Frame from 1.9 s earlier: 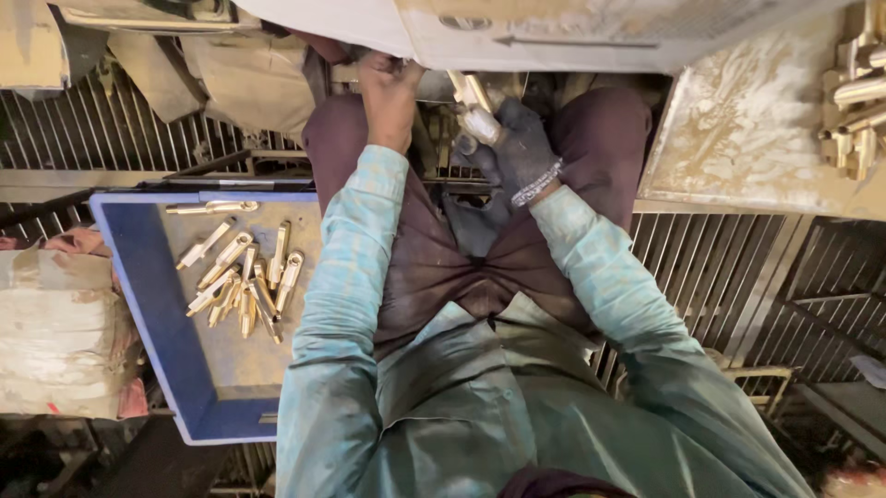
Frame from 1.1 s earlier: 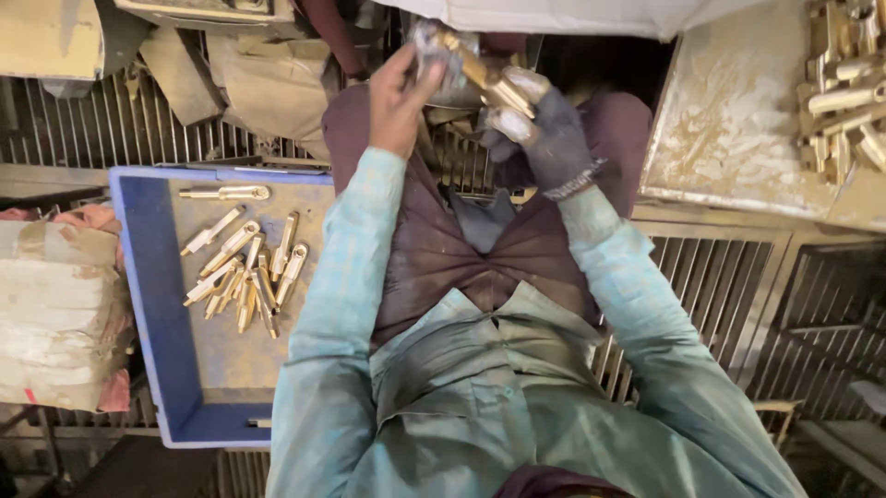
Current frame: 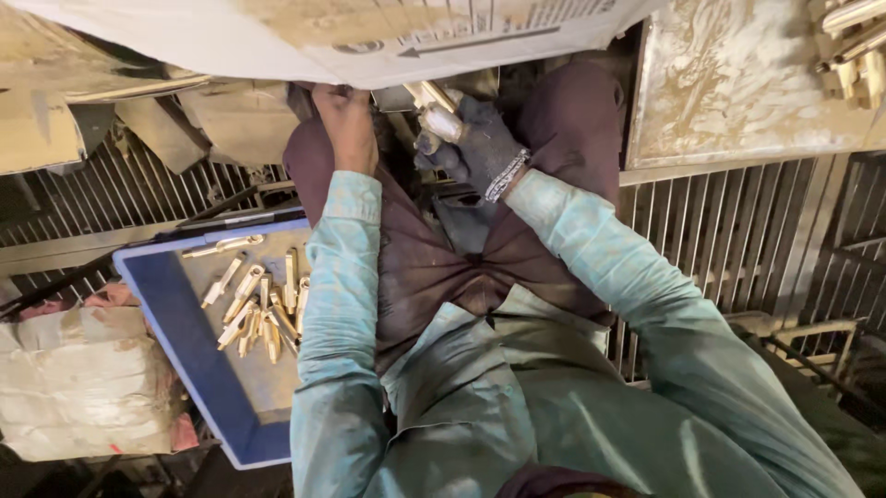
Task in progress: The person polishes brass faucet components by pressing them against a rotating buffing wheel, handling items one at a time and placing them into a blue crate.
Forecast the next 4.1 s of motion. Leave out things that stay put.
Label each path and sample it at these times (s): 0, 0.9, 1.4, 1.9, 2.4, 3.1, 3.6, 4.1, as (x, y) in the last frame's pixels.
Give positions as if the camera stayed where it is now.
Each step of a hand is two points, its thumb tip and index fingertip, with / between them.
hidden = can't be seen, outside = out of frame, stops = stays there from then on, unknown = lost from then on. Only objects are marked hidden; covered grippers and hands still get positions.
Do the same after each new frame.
brass faucet handle: (429, 95) (447, 145) (449, 89) (449, 89) (450, 145) (442, 97) (437, 82) (456, 160)
crumpled patterned rag: (380, 180) (379, 144) (411, 114) (403, 117) (385, 149) (392, 114) (394, 112) (390, 158)
left hand: (364, 73)/(341, 65) (379, 173)/(366, 132) (399, 109)/(407, 104) (390, 109)/(403, 103) (385, 180)/(369, 141) (381, 108)/(380, 95) (383, 102)/(393, 101) (394, 190)/(373, 149)
right hand: (433, 112)/(424, 110) (476, 168)/(481, 126) (498, 83)/(484, 58) (496, 90)/(495, 87) (478, 168)/(494, 108) (488, 85)/(494, 65) (492, 76)/(488, 68) (478, 186)/(496, 113)

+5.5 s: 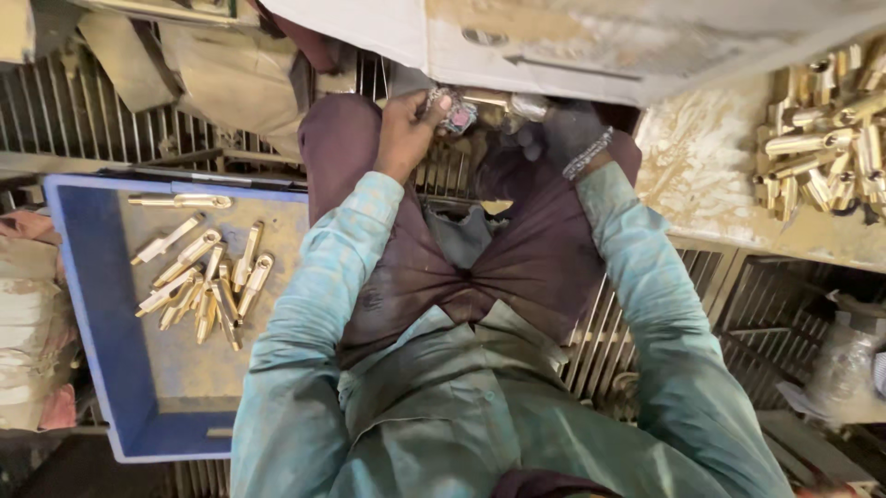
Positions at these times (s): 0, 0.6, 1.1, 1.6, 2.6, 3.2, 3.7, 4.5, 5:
brass faucet handle: (498, 101) (498, 152) (484, 103) (508, 126) (434, 175) hidden hidden (243, 218) (243, 218)
brass faucet handle: hidden hidden hidden hidden hidden hidden (817, 163) (521, 190) (485, 139)
crumpled patterned rag: (453, 112) (448, 145) (442, 111) (463, 117) (374, 179) (214, 289) (244, 194) (510, 158) (483, 116)
left hand: (449, 98)/(449, 101) (442, 173)/(439, 125) (438, 104)/(438, 98) (459, 114)/(464, 102) (374, 213)/(370, 176) (242, 286)/(235, 287) (276, 192)/(269, 189) (499, 175)/(496, 140) (478, 111)/(482, 103)
right hand: (536, 121)/(537, 99) (526, 199)/(556, 163) (527, 104)/(521, 86) (532, 118)/(533, 106) (447, 246)/(458, 197) (712, 155)/(743, 133) (825, 165)/(835, 171) (514, 248)/(515, 196) (463, 181)/(469, 159)

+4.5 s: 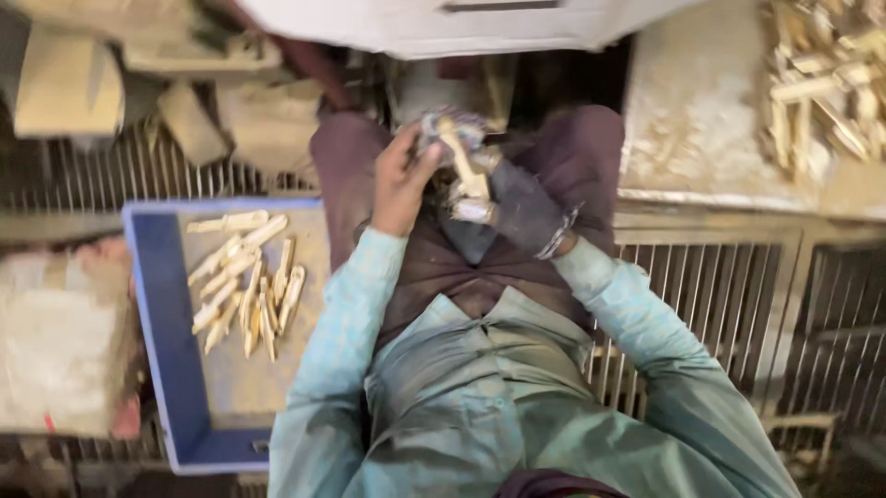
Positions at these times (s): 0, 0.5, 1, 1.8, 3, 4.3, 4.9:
brass faucet handle: (461, 159) (443, 131) (445, 112) (449, 151) (437, 93) (437, 86) (442, 98)
crumpled patterned rag: (448, 133) (441, 112) (450, 103) (422, 154) (431, 101) (383, 76) (389, 90)
left hand: (438, 148)/(435, 120) (434, 107)/(439, 101) (433, 103)/(443, 107) (439, 158)/(420, 138) (424, 90)/(434, 107) (396, 73)/(385, 63) (401, 73)/(386, 65)
right hand: (459, 211)/(458, 166) (425, 169)/(432, 151) (429, 125)/(421, 131) (441, 204)/(453, 150) (432, 104)/(422, 110) (437, 94)/(433, 91) (434, 91)/(441, 99)

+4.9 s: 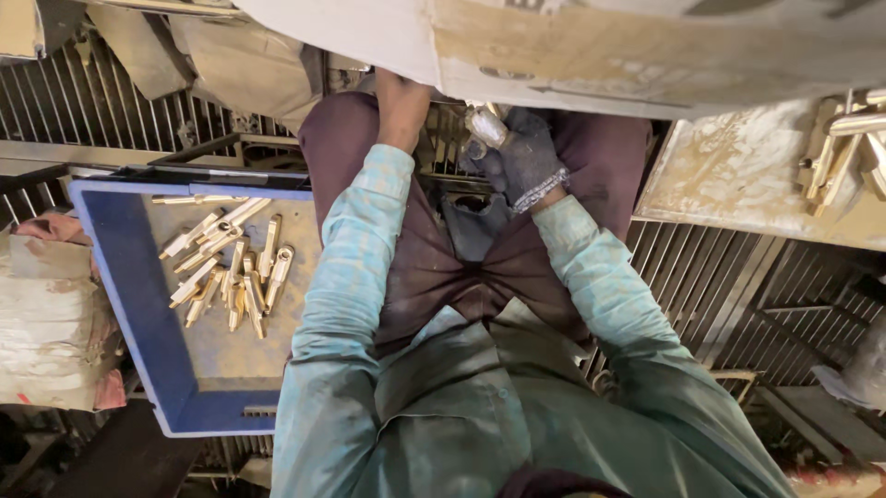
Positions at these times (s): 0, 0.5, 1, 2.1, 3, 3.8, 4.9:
brass faucet handle: (480, 111) (495, 173) (481, 122) (538, 121) (510, 108) (498, 98) (519, 109)
crumpled patterned rag: (425, 109) (439, 151) (410, 75) (465, 116) (455, 115) (449, 111) (447, 114)
left hand: (430, 59)/(411, 40) (440, 182)/(425, 131) (425, 84)/(422, 64) (460, 132)/(459, 108) (452, 110)/(452, 100) (445, 105)/(447, 90) (453, 133)/(445, 96)
right hand: (479, 120)/(483, 125) (517, 205)/(539, 163) (501, 170)/(491, 134) (570, 145)/(572, 129) (544, 121)/(539, 117) (549, 107)/(545, 81) (532, 130)/(552, 94)

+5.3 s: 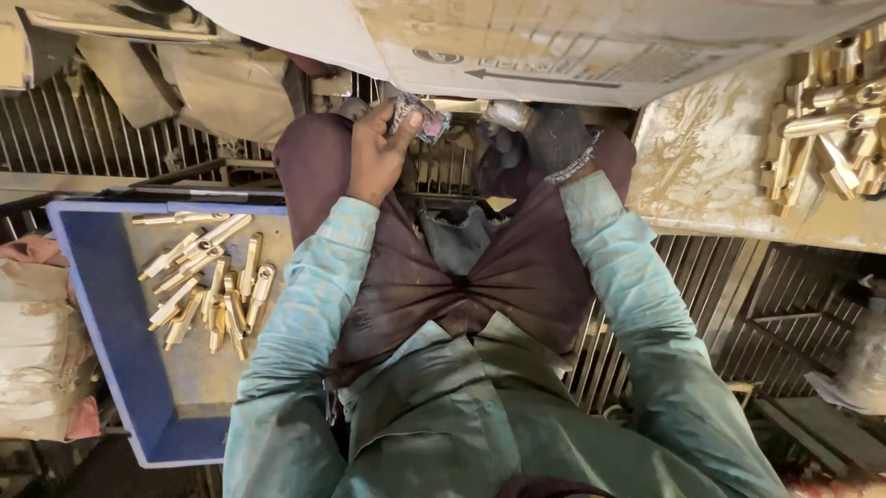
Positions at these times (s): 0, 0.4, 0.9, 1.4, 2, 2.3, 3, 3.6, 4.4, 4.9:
brass faucet handle: (469, 107) (481, 114) (480, 100) (504, 88) (490, 91) (489, 87) hidden hidden (179, 291) (179, 291)
brass faucet handle: (774, 147) (774, 147) (774, 147) (774, 147) (774, 147) hidden hidden (719, 146) (477, 226) (466, 138)
crumpled patterned rag: (421, 119) (431, 106) (433, 111) (447, 115) (444, 111) (457, 117) (201, 311) (270, 211) (457, 184) (466, 115)
left hand: (419, 113)/(421, 106) (429, 102)/(431, 98) (430, 100)/(434, 106) (446, 129)/(445, 103) (438, 105)/(447, 98) (447, 111)/(448, 107) (340, 214)/(333, 196) (298, 216)/(299, 185) (441, 198)/(447, 166) (454, 119)/(460, 105)
right hand: (524, 113)/(526, 90) (514, 114)/(516, 95) (517, 110)/(518, 96) (534, 131)/(538, 104) (539, 119)/(536, 109) (528, 131)/(527, 116) (735, 125)/(776, 122) (719, 163)/(744, 150) (488, 311)/(464, 260) (445, 196)/(448, 172)

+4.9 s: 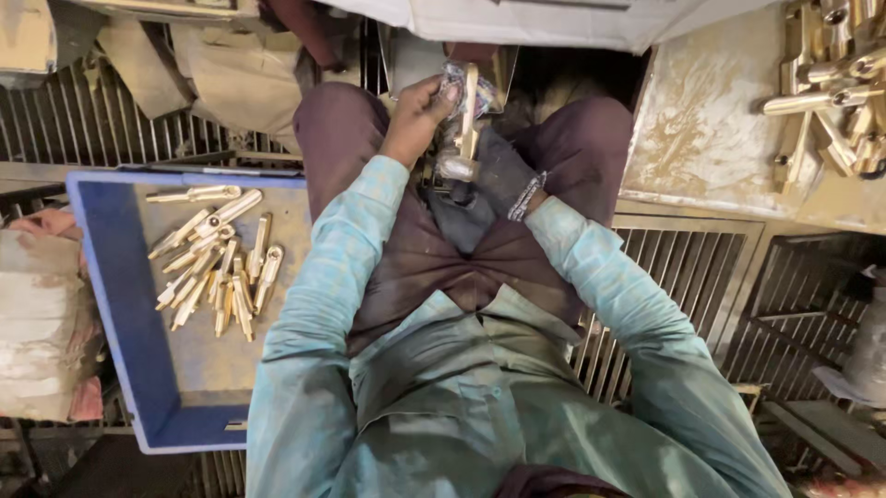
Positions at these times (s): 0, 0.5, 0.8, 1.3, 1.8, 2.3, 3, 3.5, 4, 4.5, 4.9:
brass faucet handle: (468, 116) (463, 109) (462, 89) (467, 177) (476, 140) (457, 110) (451, 84) (471, 162) (458, 73) (460, 82) (460, 70)
crumpled patterned rag: (468, 91) (458, 90) (446, 89) (453, 153) (472, 110) (452, 86) (437, 84) (432, 143) (411, 35) hidden hidden
left hand: (456, 94)/(462, 82) (454, 85)/(460, 87) (442, 78)/(454, 94) (454, 160)/(458, 144) (464, 130)/(462, 94) (450, 90)/(454, 81) (429, 84)/(436, 79) (442, 150)/(436, 130) (419, 38)/(419, 32) (407, 54)/(388, 34) (412, 42)/(399, 34)
right hand: (447, 166)/(450, 146) (441, 138)/(436, 131) (459, 78)/(445, 98) (449, 243)/(444, 194) (449, 192)/(457, 131) (435, 149)/(443, 127) (439, 104)/(437, 96) (480, 222)/(485, 163) (467, 101)/(456, 78) (459, 78)/(456, 84) (457, 76)/(467, 87)

